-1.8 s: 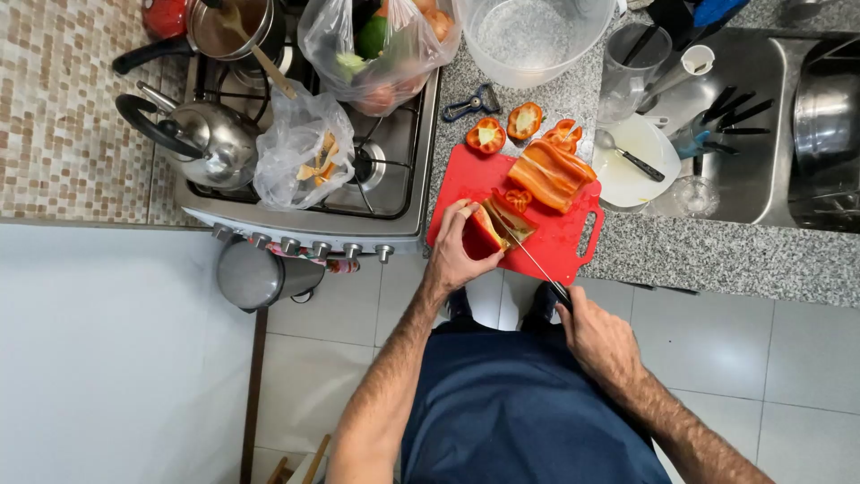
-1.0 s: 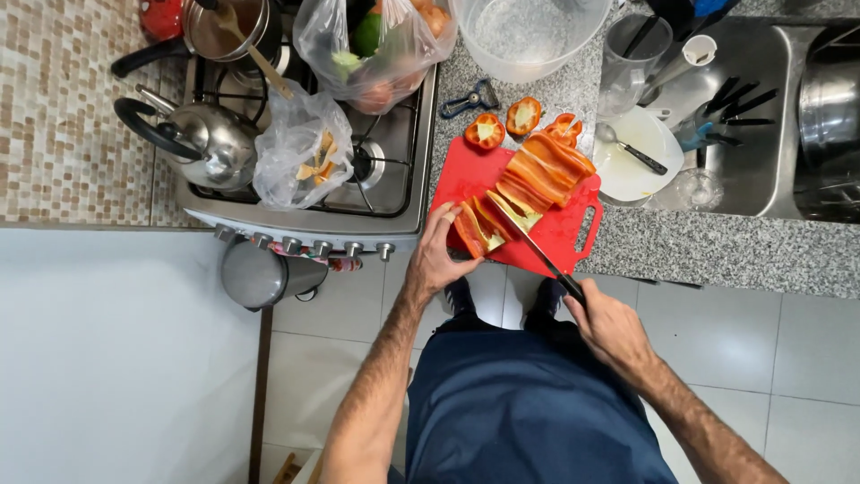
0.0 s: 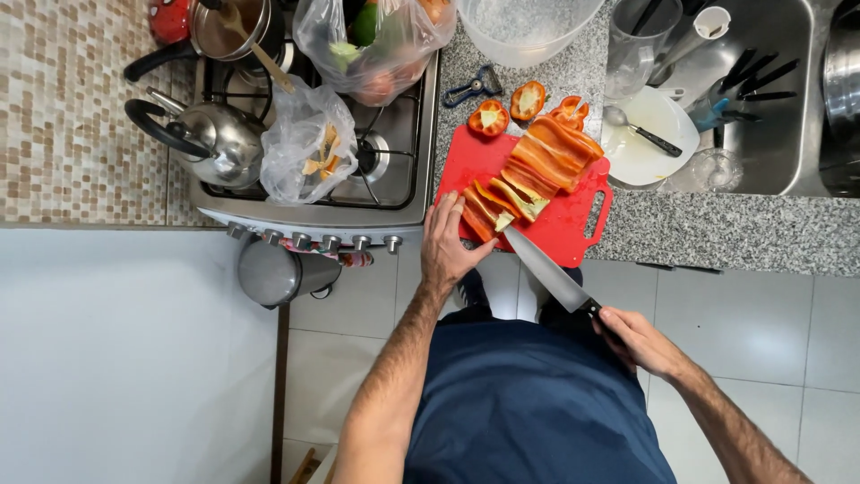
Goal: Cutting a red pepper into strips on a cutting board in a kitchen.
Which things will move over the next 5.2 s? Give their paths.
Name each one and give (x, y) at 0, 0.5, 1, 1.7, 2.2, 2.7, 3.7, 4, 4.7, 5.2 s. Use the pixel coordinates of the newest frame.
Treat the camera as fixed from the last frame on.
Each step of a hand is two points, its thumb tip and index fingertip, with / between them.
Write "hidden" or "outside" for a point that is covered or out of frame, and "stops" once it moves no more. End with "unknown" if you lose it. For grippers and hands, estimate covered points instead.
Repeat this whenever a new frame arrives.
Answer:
large chef's knife with black handle: (567, 290) (564, 287) (570, 284) (571, 279) (558, 274) (561, 276) (575, 280) (605, 276) (641, 273) (652, 273)
red pepper section: (519, 195) (519, 195) (519, 195) (519, 195) (519, 195) (519, 195) (519, 195) (519, 195) (526, 197) (555, 210)
pale pepper pith scrap: (504, 222) (504, 222) (504, 222) (479, 227) (475, 217) (436, 185) (327, 144) hidden hidden hidden
left hand: (497, 239)/(464, 198) (498, 238)/(465, 195) (478, 240)/(465, 201) (487, 230)/(482, 225) (478, 226)/(482, 206) (440, 188)/(445, 175) (317, 150)/(314, 137) (486, 206)/(471, 177) (494, 233)/(492, 175) (536, 231)/(521, 220)
right hand: (606, 312)/(605, 337) (605, 308)/(605, 335) (618, 305)/(617, 331) (614, 304)/(622, 326) (595, 298)/(605, 320) (598, 302)/(614, 325) (615, 311)/(621, 331) (647, 318)/(644, 339) (690, 317)/(685, 331) (701, 320)/(696, 334)

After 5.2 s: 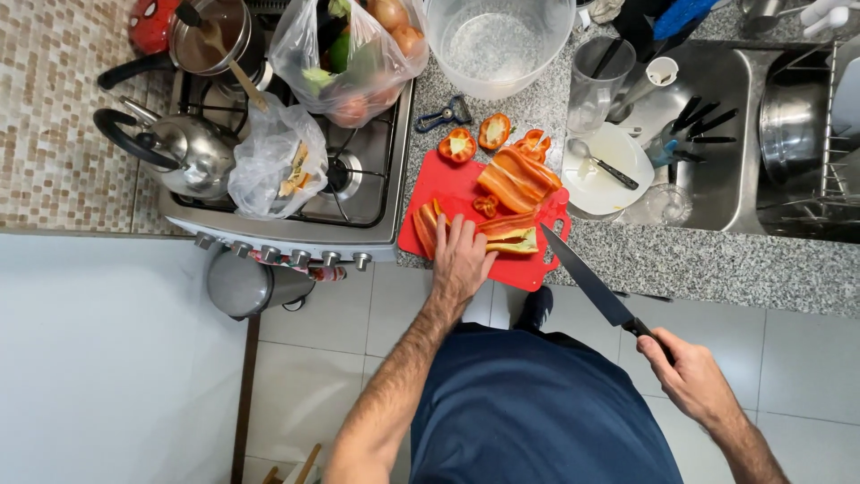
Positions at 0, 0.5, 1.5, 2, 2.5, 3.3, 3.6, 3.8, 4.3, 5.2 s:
large chef's knife with black handle: (602, 297) (609, 302) (582, 305) (565, 293) (572, 292) (581, 288) (580, 286) (582, 286) (589, 290) (580, 293)
red pepper section: (508, 234) (515, 238) (491, 239) (488, 231) (492, 229) (498, 231) stops
left hand: (495, 252)/(481, 241) (499, 255)/(509, 222) (486, 269)/(489, 207) (472, 247)/(494, 207) (471, 243)/(501, 205) (471, 231)/(503, 198) (467, 244)/(500, 203) (472, 251)/(503, 205) stops
right hand: (644, 343)/(640, 357) (649, 351)/(644, 360) (613, 356)/(606, 359) (600, 336)/(596, 317) (608, 328)/(607, 313) (621, 314)/(611, 303) (623, 310)/(607, 299) (627, 307)/(609, 299) (638, 309)/(616, 302) (625, 312)/(606, 312)

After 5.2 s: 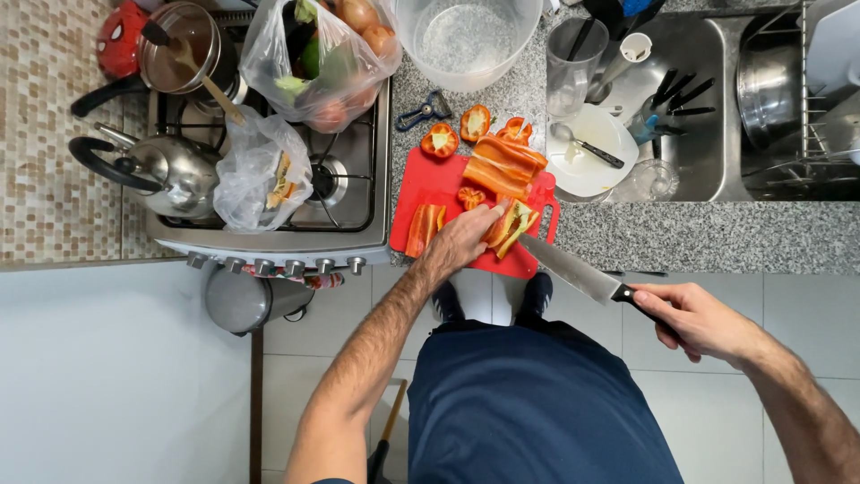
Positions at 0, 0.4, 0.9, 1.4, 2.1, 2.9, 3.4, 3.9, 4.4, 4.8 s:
large chef's knife with black handle: (593, 280) (587, 282) (580, 287) (576, 290) (572, 295) (578, 313) (605, 270) (553, 203) (526, 166) (516, 163)
left hand: (484, 245)/(508, 199) (479, 241)/(505, 197) (482, 242)/(502, 194) (481, 242)/(493, 205) (483, 242)/(492, 198) (486, 240)/(491, 196) (506, 205)/(503, 194) (505, 212)/(500, 197) (495, 210)/(498, 205) (504, 209)/(495, 200)
right hand: (640, 296)/(620, 297) (630, 296)/(612, 289) (618, 308)/(611, 299) (613, 308)/(604, 301) (609, 320)/(604, 308) (617, 347)/(612, 332) (636, 314)/(628, 306) (543, 259)/(565, 249) (509, 227)/(534, 215) (505, 225)/(528, 213)

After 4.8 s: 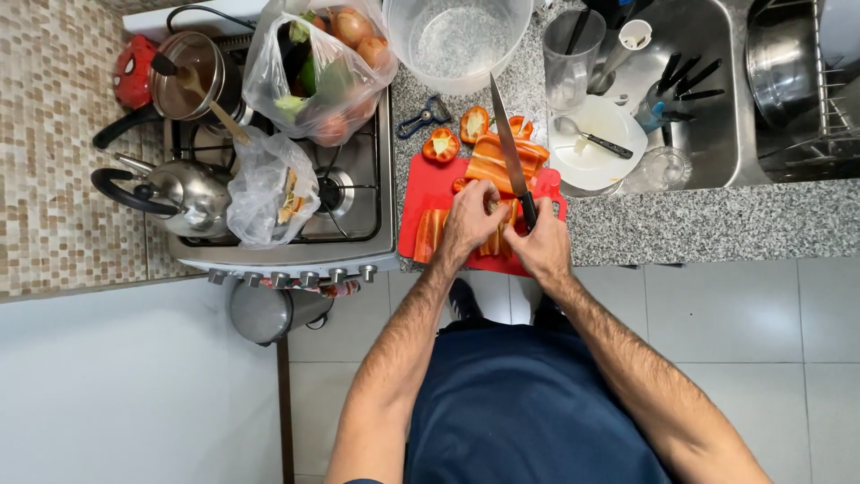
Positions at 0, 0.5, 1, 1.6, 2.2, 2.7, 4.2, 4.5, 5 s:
large chef's knife with black handle: (513, 164) (510, 158) (519, 152) (447, 130) (185, 102) (168, 65) (200, 13) (308, 18) (521, 119)
red pepper section: (497, 231) (498, 229) (499, 222) (436, 193) (217, 191) (189, 169) (209, 125) (279, 130) (434, 187)
pale pepper pith scrap: (494, 206) (500, 205) (500, 200) (421, 192) (206, 176) (173, 159) hidden hidden hidden
left hand: (505, 210)/(495, 201) (485, 203)/(487, 190) (486, 200)/(497, 195) (430, 201)/(427, 184) (219, 180)/(212, 168) (182, 171)/(176, 163) (249, 167)/(249, 164) (205, 148)/(209, 145) (411, 192)/(417, 188)
right hand: (506, 226)/(529, 213) (512, 226)/(529, 210) (511, 219)/(531, 207) (431, 211)/(453, 196) (203, 180)/(227, 166) (197, 143)/(208, 128) (229, 110)/(229, 102) (304, 116)/(312, 115) (488, 172)/(502, 185)

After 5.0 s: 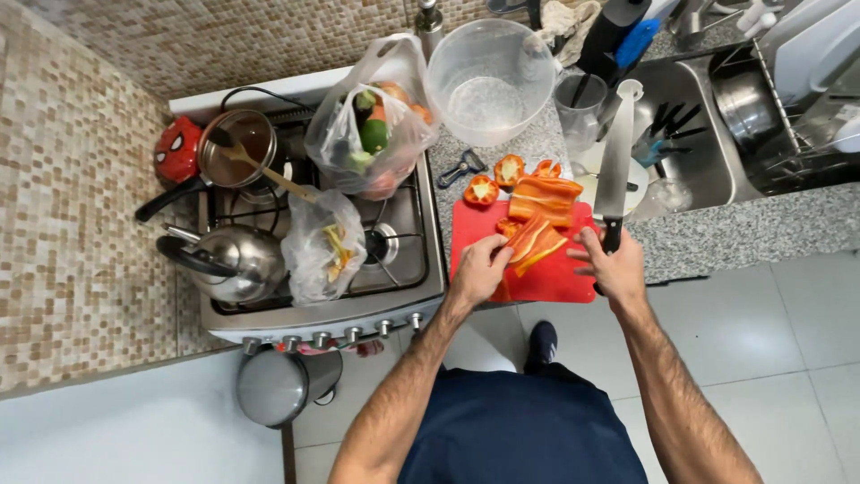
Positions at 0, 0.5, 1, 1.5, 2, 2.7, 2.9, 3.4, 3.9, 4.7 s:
large chef's knife with black handle: (614, 181) (653, 290) (668, 312) (674, 326) (657, 314) (641, 298) (632, 293) (694, 340) (621, 233) (633, 229)
red pepper section: (490, 285) (490, 285) (490, 285) (490, 285) (490, 285) (490, 285) (490, 285) (490, 285) (490, 285) (508, 280)
red pepper section: (532, 245) (547, 276) (571, 278) stops
left hand: (511, 251)/(513, 247) (563, 297)/(560, 296) (589, 299)/(596, 310) (595, 296)/(598, 308) (596, 295)/(597, 305) (608, 292)/(584, 279) (606, 293)/(583, 279) (605, 290)/(580, 275) (600, 299)/(584, 283) (533, 307)/(513, 300)
right hand: (586, 228)/(596, 239) (690, 326)/(683, 338) (713, 351)/(706, 361) (727, 369)/(725, 360) (697, 349)/(698, 350) (686, 340)/(700, 344) (672, 330)/(689, 335) (744, 385)/(770, 391) (649, 281)/(661, 269) (637, 279)/(664, 281)

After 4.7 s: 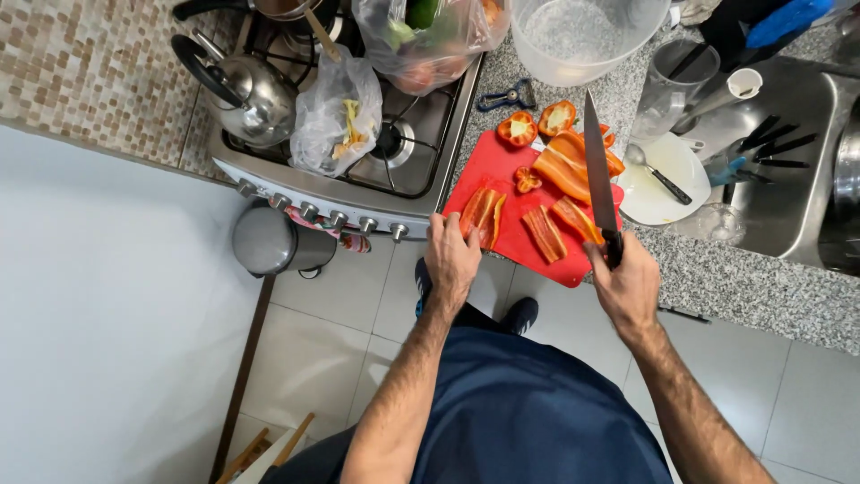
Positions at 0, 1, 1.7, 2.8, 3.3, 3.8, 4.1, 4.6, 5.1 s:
large chef's knife with black handle: (602, 191) (511, 252) (509, 247) (520, 188) (529, 271) (527, 266) (531, 266) (532, 259) (535, 244)
red pepper section: (481, 216) (479, 217) (472, 218) (470, 209) (456, 213) (463, 205) (466, 185) (460, 181) (454, 179)
left hand: (475, 232)/(461, 219) (470, 214)/(460, 220) (470, 212)/(461, 219) (468, 204)/(467, 200) (464, 202)/(465, 196) (472, 198)/(476, 185) (472, 184)/(481, 182) (465, 181)/(475, 181) (459, 183)/(470, 182)
right hand: (581, 242)/(606, 254) (518, 289)/(536, 298) (516, 285)/(533, 297) (521, 247)/(524, 262) (552, 308)/(547, 332) (549, 312)/(551, 320) (561, 312)/(562, 322) (564, 300)/(569, 312) (573, 282)/(591, 295)

